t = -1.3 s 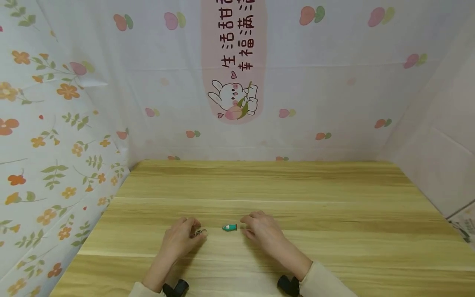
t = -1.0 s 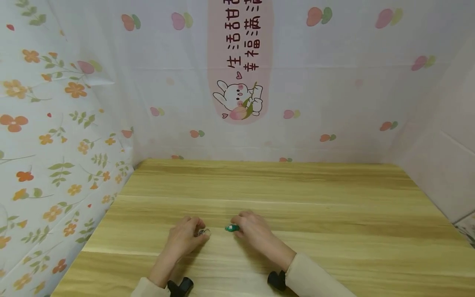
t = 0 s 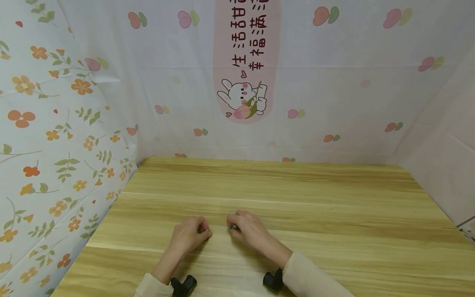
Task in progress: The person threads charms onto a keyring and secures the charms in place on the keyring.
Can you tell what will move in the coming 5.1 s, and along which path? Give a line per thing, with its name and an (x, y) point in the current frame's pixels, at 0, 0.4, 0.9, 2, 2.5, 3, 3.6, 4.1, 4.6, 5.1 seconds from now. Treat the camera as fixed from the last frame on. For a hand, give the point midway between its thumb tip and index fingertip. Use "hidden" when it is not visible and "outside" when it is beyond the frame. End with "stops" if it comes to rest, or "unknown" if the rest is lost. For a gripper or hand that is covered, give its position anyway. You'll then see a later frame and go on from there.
silver key with keyring: (203, 229) (223, 235) (245, 231) (248, 234) (251, 234) (253, 233) (253, 236) stops
small green charm: (234, 226) (243, 226) (257, 228) (260, 229) (262, 228) (266, 228) (264, 233) (270, 231) stops
left hand: (212, 235) (227, 233) (247, 234) (253, 238) (254, 239) (255, 238) (257, 241) stops
right hand: (234, 231) (239, 230) (251, 230) (255, 231) (257, 229) (259, 230) (260, 236) (263, 234) stops

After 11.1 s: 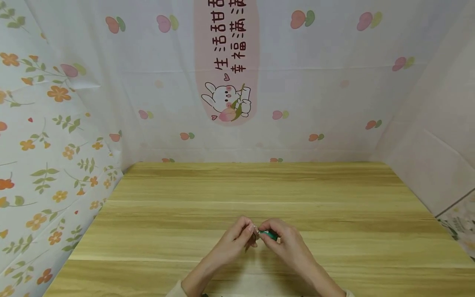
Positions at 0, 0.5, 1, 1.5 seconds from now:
silver key with keyring: (255, 235) (263, 243) (265, 246) (264, 247)
small green charm: (270, 235) (280, 244) stops
left hand: (257, 231) (271, 246) (271, 250) (269, 250)
right hand: (262, 236) (274, 249) (279, 251) (280, 252)

